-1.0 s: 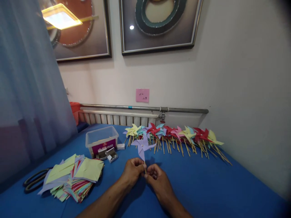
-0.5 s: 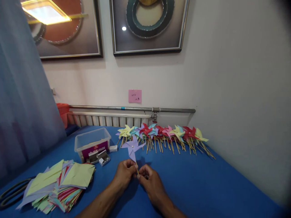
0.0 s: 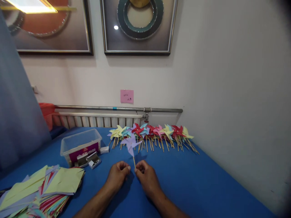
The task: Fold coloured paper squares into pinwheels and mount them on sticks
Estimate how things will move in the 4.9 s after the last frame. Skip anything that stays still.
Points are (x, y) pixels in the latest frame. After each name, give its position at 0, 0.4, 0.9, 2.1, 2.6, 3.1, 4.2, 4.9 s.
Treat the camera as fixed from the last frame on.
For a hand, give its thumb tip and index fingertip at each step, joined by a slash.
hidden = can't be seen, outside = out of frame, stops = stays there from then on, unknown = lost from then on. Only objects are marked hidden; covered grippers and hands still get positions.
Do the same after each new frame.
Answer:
purple paper pinwheel on a stick: (131, 144) (155, 127) (152, 129) stops
pale yellow pinwheel paper: (65, 180) (65, 180) (65, 180) (65, 180) (65, 180) (65, 180) (118, 155) (133, 164)
left hand: (133, 165)/(128, 171) (133, 173)/(131, 176) (133, 174)/(132, 177) (126, 170)/(127, 173) (106, 157)/(107, 160) (103, 169)/(103, 171) (114, 153)/(112, 155) (129, 160)/(127, 164)
right hand: (136, 169)/(136, 169) (157, 143)/(156, 144) (155, 143)/(153, 144) (128, 165)/(129, 172) (129, 167)/(130, 177) (126, 170)/(128, 161) (131, 164)/(128, 159) (134, 161)/(132, 160)

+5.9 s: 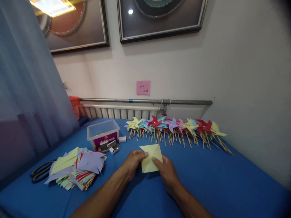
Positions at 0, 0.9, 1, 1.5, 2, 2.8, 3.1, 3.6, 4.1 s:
left hand: (150, 153)/(144, 158) (151, 159)/(144, 160) (150, 159)/(145, 160) (150, 160)/(145, 160) (152, 158)/(147, 161) (152, 154)/(147, 159) (151, 154)/(146, 159) (149, 153)/(145, 159) (151, 155)/(146, 160)
right hand: (150, 155)/(149, 154) (156, 149)/(153, 152) (155, 150)/(154, 154) (149, 156)/(153, 154) stops

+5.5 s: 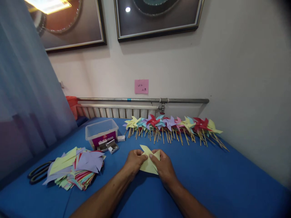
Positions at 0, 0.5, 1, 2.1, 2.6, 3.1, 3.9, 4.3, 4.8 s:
pale yellow pinwheel paper: (150, 160) (150, 160) (150, 160) (149, 161) (149, 161) (149, 160) (149, 158) (149, 159) (144, 154)
left hand: (149, 156)/(144, 158) (151, 156)/(144, 158) (151, 155)/(145, 158) (151, 154)/(144, 158) (152, 154)/(144, 158) (149, 154)/(144, 157) (149, 156)/(144, 158) (149, 157)/(146, 158) (143, 152)/(142, 151)

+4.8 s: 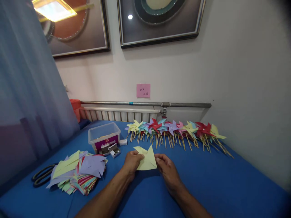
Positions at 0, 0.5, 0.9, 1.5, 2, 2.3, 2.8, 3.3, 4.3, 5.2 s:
pale yellow pinwheel paper: (146, 159) (147, 160) (149, 162) (150, 163) (151, 164) (151, 164) (151, 164) (151, 164) (143, 154) (148, 156)
left hand: (145, 157)/(144, 156) (147, 158)/(145, 158) (148, 161)/(146, 161) (152, 162)/(149, 162) (152, 162)/(149, 163) (152, 163)/(149, 163) (153, 162)/(148, 164) (154, 160)/(148, 164) (145, 154)/(141, 156) (148, 157)/(144, 160)
right hand: (155, 156)/(153, 155) (151, 160)/(151, 153) (150, 159)/(151, 154) (150, 159)/(153, 156) (152, 161)/(153, 156) (152, 161)/(154, 154) (151, 161)/(153, 155) (152, 161)/(153, 155) (148, 165)/(145, 165) (150, 160)/(151, 167)

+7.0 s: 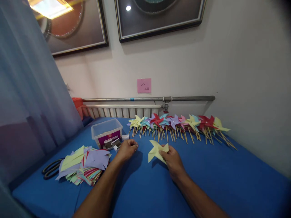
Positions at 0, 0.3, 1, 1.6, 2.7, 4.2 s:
left hand: (138, 146)/(138, 148) (134, 151)/(137, 152) (134, 150)/(135, 152) (141, 149)/(142, 151) (151, 154)/(151, 156) (151, 155)/(151, 156)

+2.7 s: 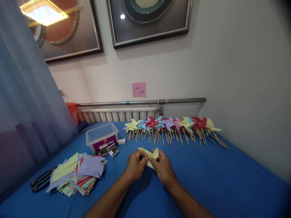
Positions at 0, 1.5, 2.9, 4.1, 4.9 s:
left hand: (146, 158)/(147, 160) (147, 159)/(146, 160) (147, 158)/(146, 159) (145, 153)/(142, 147) (151, 159)/(147, 160)

